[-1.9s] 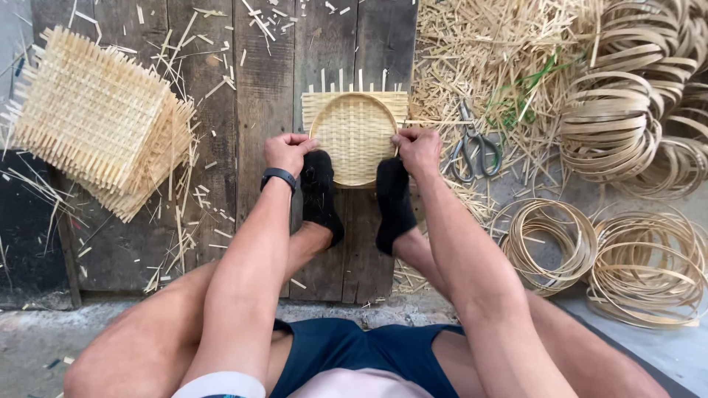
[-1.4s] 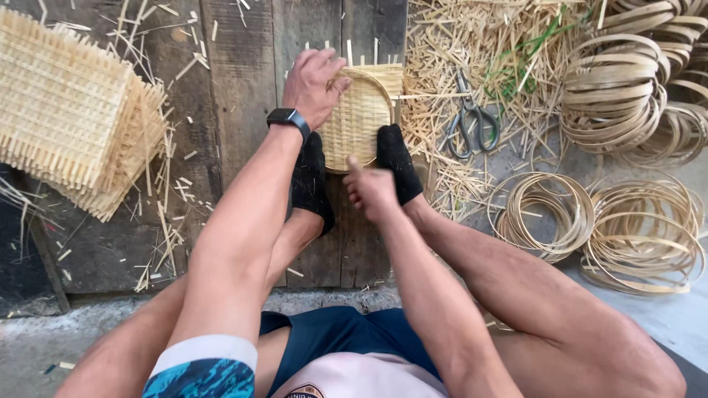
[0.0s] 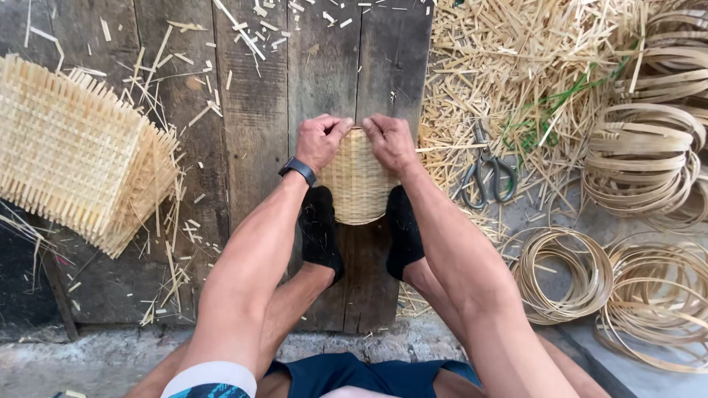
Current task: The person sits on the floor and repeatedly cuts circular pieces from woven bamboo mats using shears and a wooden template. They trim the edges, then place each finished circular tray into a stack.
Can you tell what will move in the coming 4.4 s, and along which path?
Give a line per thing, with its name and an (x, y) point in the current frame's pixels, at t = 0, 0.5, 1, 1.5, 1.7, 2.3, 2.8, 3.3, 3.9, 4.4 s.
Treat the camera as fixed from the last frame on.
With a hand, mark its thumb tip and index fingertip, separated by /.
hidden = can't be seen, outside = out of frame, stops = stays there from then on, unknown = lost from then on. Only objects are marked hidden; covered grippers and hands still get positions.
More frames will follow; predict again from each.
metal shears: (486, 167) (486, 167) (486, 167) (480, 189) (464, 207) (489, 227) (510, 161) (441, 184) (453, 173) (440, 177)
round wooden template: hidden hidden (366, 192) (377, 185) (374, 191) (384, 192) (381, 193) (384, 193) (382, 199) (380, 197)
thin bamboo hoop: (356, 176) (359, 172) (366, 193) (377, 185) (374, 192) (384, 192) (381, 193) (384, 193) (382, 199) (380, 197)
woven bamboo mat: (356, 176) (359, 171) (366, 191) (375, 185) (373, 192) (383, 192) (381, 191) (383, 193) (381, 198) (379, 196)
left hand: (348, 123)/(347, 125) (373, 159)/(358, 132) (357, 235)/(362, 221) (396, 204)/(387, 157) (389, 216)/(400, 167) (407, 217)/(385, 167) (406, 218)/(384, 166) (404, 218)/(390, 168) (388, 234)/(402, 183) (406, 225)/(384, 173)
right hand: (363, 123)/(367, 131) (513, 160)/(514, 155) (488, 211)/(492, 200) (468, 215)/(478, 203) (458, 219)/(477, 211) (486, 246)/(498, 243) (504, 174)/(519, 184) (462, 192)/(473, 186) (472, 181)/(483, 177) (466, 187)/(474, 179)

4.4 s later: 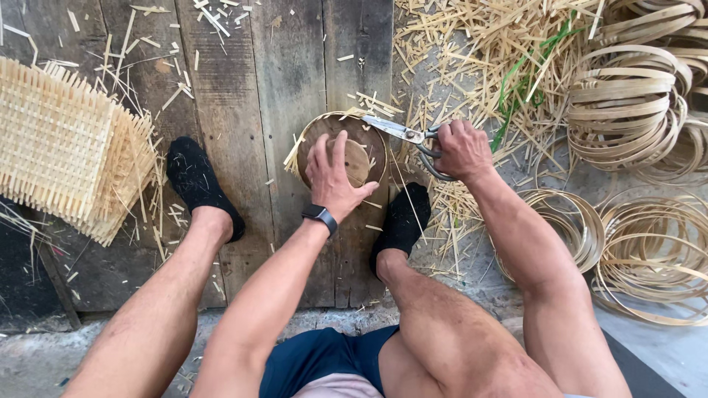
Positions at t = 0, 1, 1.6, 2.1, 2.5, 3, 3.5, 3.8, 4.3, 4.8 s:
metal shears: (412, 136) (407, 134) (403, 134) (405, 136) (399, 138) (398, 138) (397, 139) (406, 140) (431, 127) (401, 152)
left hand: (372, 185)/(343, 130) (366, 188)/(350, 134) (353, 193)/(363, 147) (363, 194)/(359, 140) (357, 188)/(356, 137) (364, 187)/(352, 134) (359, 192)/(351, 136) (351, 203)/(362, 146) (340, 208)/(368, 160) (352, 202)/(371, 157)
right hand: (439, 146)/(447, 136) (441, 141)/(445, 133) (439, 138)/(442, 131) (434, 139)/(443, 134) (426, 143)/(435, 134) (423, 146)/(432, 138) (419, 149)/(433, 137) (422, 155)/(442, 137) (433, 147)/(456, 143) (420, 172)/(437, 150)

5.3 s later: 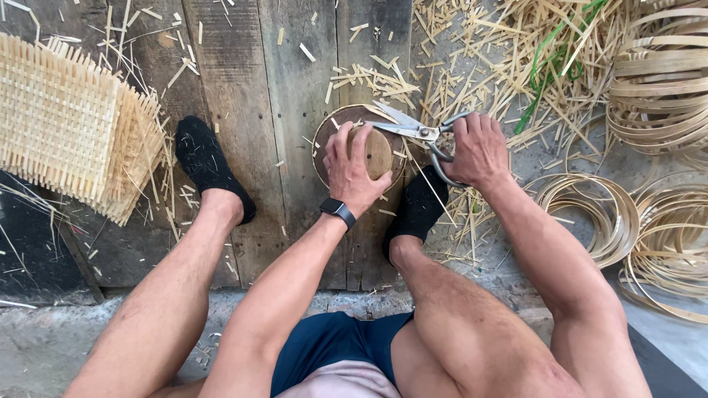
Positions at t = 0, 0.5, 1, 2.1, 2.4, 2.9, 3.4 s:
metal shears: (426, 133) (431, 129) (448, 108) (474, 97) stops
round wooden template: (358, 150) (360, 151) (356, 149) (362, 153) (359, 156) (360, 159) (360, 130)
thin bamboo hoop: (358, 150) (360, 151) (356, 149) (362, 153) (359, 156) (360, 159) (360, 130)
left hand: (387, 174)/(368, 124) (372, 189)/(388, 139) (362, 190)/(386, 145) (349, 95)/(344, 91) (323, 148)/(318, 143) (322, 146)/(317, 143) (337, 163)/(341, 161)
right hand: (443, 155)/(465, 132) (439, 149)/(463, 128) (466, 125)/(484, 121) (413, 148)/(410, 145) (502, 84)/(505, 76) (404, 150)/(408, 147) (392, 156)/(391, 158)

